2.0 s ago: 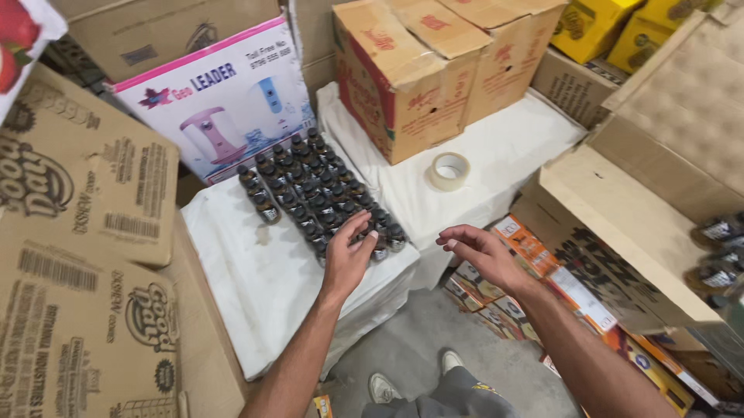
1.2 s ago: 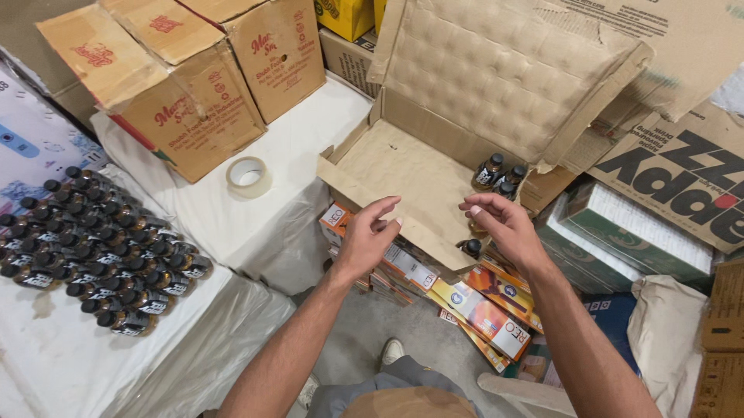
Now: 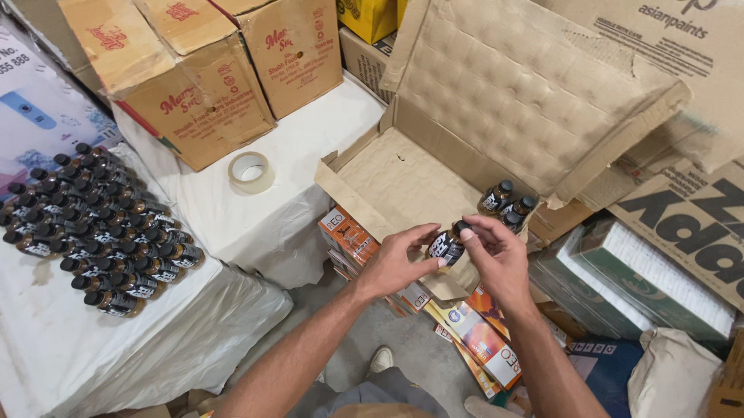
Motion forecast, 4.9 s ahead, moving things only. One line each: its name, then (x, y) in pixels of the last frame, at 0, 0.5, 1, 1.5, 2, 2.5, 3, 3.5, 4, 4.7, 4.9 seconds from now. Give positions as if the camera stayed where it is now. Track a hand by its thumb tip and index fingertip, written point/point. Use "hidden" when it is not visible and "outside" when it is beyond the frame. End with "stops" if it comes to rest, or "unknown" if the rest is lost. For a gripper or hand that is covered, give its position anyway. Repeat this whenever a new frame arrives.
small dark drink bottle with black cap: (448, 244) (353, 241) (194, 281) (73, 330) (44, 324) (44, 272) (47, 259) stops
left hand: (442, 262)/(440, 224) (343, 263)/(337, 229) (166, 313)/(150, 279) (41, 358)/(18, 332) (29, 337)/(7, 319) (36, 282)/(12, 267) (43, 269)/(18, 255) outside (5, 299)/(5, 272) (297, 250)/(302, 219) (350, 241)/(354, 212)
right hand: (463, 232)/(466, 213) (363, 250)/(362, 220) (178, 300)/(196, 266) (37, 335)/(64, 325) outside/(22, 321) outside/(11, 268) outside/(4, 254) outside (153, 266)/(170, 258) (397, 243)/(396, 233) (467, 233)/(464, 222)

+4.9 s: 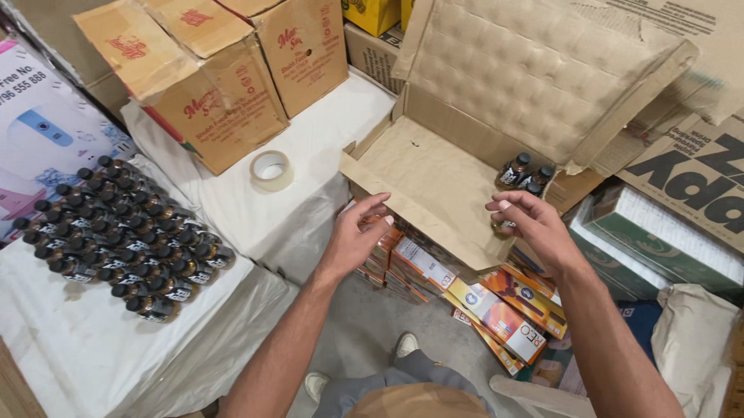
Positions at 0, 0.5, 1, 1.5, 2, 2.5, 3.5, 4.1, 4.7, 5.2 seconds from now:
small dark drink bottle with black cap: (506, 224) (506, 224) (508, 215) (512, 196) (481, 206) (376, 218) (125, 340) (105, 316) (95, 286) (95, 282)
left hand: (388, 223)/(387, 195) (477, 212)/(477, 188) (515, 224)/(513, 194) (532, 223)/(515, 177) (492, 215)/(478, 197) (370, 235)/(355, 210) (105, 359)/(81, 348) (100, 321)/(81, 318) (88, 292)/(71, 286) (85, 295)/(48, 286)
right hand: (500, 204)/(494, 195) (552, 192)/(544, 184) (527, 212)/(517, 194) (539, 193)/(536, 172) (503, 187)/(500, 167) (371, 243)/(367, 207) (82, 407)/(102, 352) (18, 366)/(59, 316) (3, 324)/(50, 294) (12, 325)/(48, 295)

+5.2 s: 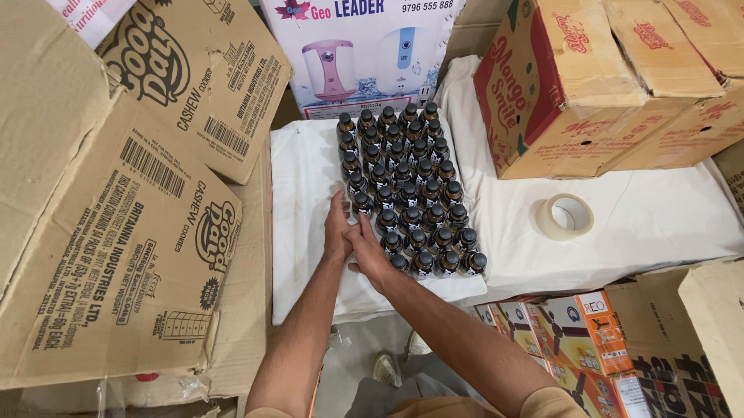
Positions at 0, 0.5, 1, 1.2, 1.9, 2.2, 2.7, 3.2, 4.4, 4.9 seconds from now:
small dark drink bottle with black cap: outside outside outside outside outside outside outside outside outside (550, 358)
left hand: (364, 220)/(343, 191) (341, 218)/(329, 192) (363, 227)/(372, 221) (406, 253)/(405, 225) outside/(738, 374) outside outside outside outside outside/(587, 383)
right hand: (343, 231)/(358, 212) (331, 234)/(349, 203) (385, 244)/(392, 206) (437, 266)/(443, 226) outside outside outside outside outside (597, 406)/(570, 368)

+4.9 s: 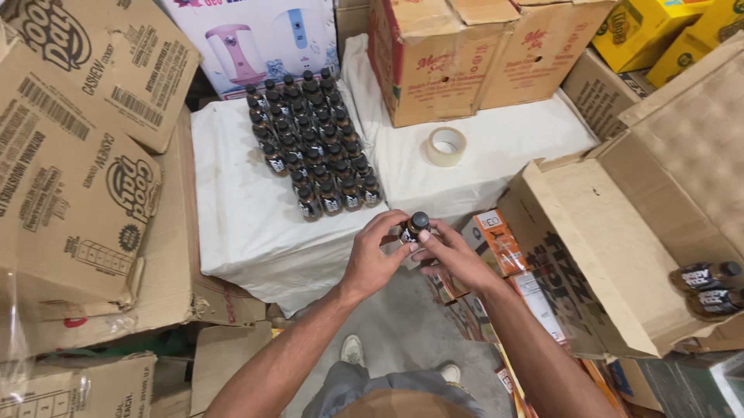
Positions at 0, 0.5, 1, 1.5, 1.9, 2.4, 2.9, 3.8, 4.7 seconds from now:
small dark drink bottle with black cap: (412, 230) (285, 223) (269, 202) (273, 179) (276, 180) stops
left hand: (416, 244)/(410, 215) (278, 231)/(272, 208) (274, 210)/(262, 194) (276, 186)/(263, 171) (277, 183)/(261, 166) (265, 177)/(265, 194) (372, 187)/(375, 161) (689, 262)/(706, 247) (720, 274)/(724, 257)
right hand: (421, 232)/(416, 224) (277, 233)/(294, 223) (239, 208)/(267, 200) (254, 189)/(272, 182) (264, 199)/(269, 193) (263, 207)/(273, 191) (409, 206)/(422, 180) (743, 289)/outside (741, 271)/outside

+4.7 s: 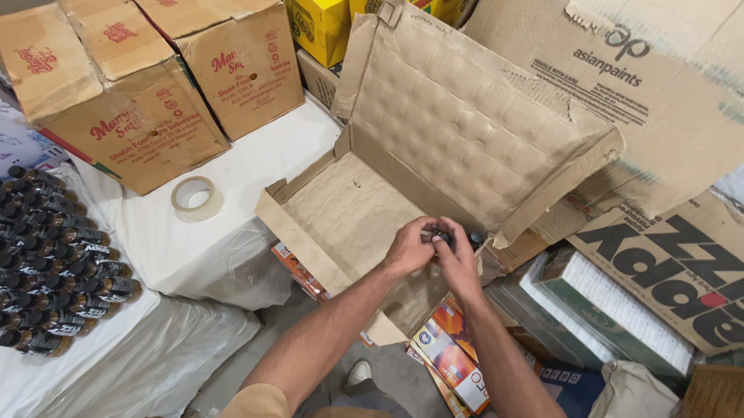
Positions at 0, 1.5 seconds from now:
small dark drink bottle with black cap: (439, 237) (204, 280)
left hand: (436, 241)/(439, 221) (175, 317)/(156, 278)
right hand: (440, 236)/(444, 216) (177, 274)/(193, 273)

